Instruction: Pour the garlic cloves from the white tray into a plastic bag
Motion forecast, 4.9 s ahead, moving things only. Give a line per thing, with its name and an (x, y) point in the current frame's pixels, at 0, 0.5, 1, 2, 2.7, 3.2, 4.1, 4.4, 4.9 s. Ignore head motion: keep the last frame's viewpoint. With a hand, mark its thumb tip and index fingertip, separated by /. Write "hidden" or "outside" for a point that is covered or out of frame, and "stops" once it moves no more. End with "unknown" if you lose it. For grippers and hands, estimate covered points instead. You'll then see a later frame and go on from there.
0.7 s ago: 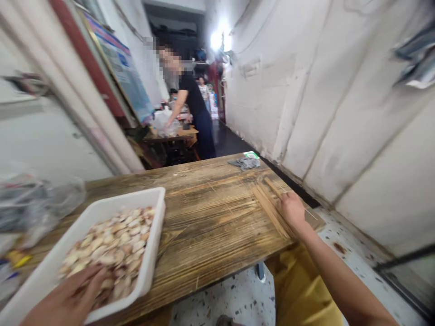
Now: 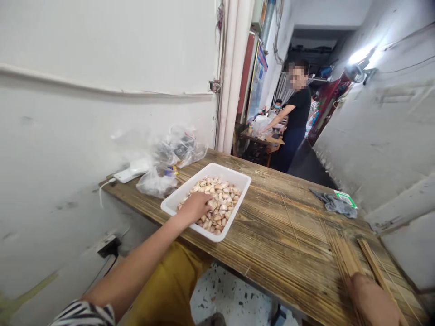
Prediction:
thin bamboo skewer: hidden (337, 249) (279, 221) (303, 201) (251, 167) (291, 203) (280, 223) (282, 227) (285, 227)
single garlic clove: hidden hidden hidden hidden hidden (271, 201) (261, 193) (265, 195) (268, 198)
left hand: (210, 205)/(212, 202) (213, 204)/(215, 200) (220, 189)/(223, 187) (278, 211)/(282, 208) (227, 187)/(227, 178) (271, 200)/(270, 197) (260, 194)/(260, 191) (263, 197)/(264, 192) (268, 199)/(267, 196)
right hand: (351, 279)/(354, 292) (328, 260)/(329, 263) (277, 228)/(271, 226) (279, 204)/(277, 208) (238, 182)/(238, 188) (281, 205)/(276, 207) (271, 223)/(267, 223) (271, 221)/(267, 220) (275, 219)/(271, 216)

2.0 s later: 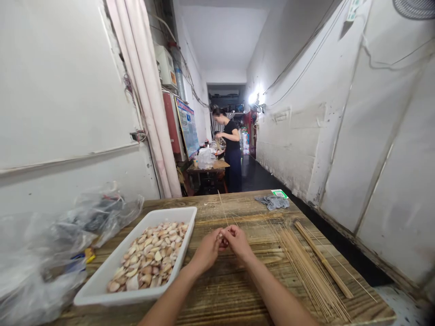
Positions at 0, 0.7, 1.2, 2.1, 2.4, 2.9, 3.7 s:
thin bamboo skewer: (226, 219) (166, 211) (221, 225) (221, 251) (224, 254) (226, 252) (239, 251)
left hand: (223, 237)/(228, 230) (160, 241)/(161, 229) (216, 228)/(216, 226) (209, 227)/(208, 223) (212, 228)/(212, 223) (217, 228)/(216, 224) (158, 239)/(163, 231)
right hand: (221, 229)/(223, 234) (172, 228)/(174, 235) (225, 229)/(223, 232) (224, 253)/(223, 254) (224, 250)/(224, 250) (226, 246)/(226, 244) (238, 240)/(240, 236)

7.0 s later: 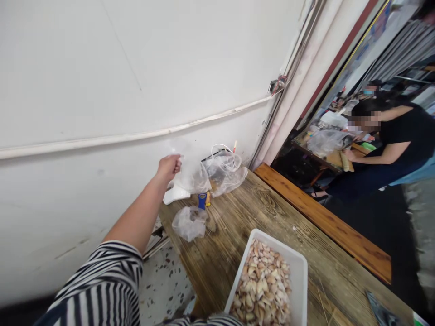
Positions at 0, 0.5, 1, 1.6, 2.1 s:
clear plastic bag: (188, 170) (270, 217) (336, 272) (290, 235) (283, 209)
left hand: (180, 158)/(181, 160) (307, 269)/(286, 238) (291, 266)/(275, 275) (261, 234)/(261, 233) (253, 220)/(252, 221)

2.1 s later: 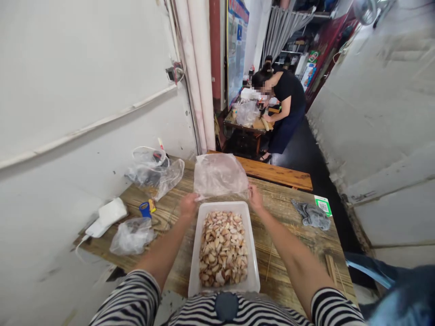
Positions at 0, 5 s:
clear plastic bag: (220, 177) (238, 203)
right hand: (250, 193)/(248, 189) (256, 234)/(253, 233)

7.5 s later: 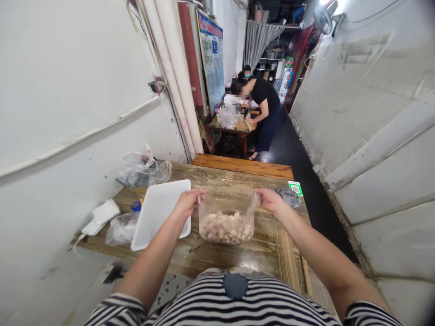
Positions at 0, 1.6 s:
pile of garlic cloves: (226, 227) (231, 242)
clear plastic bag: (227, 219) (228, 237)
left hand: (206, 193)/(207, 196) (238, 224)/(236, 224)

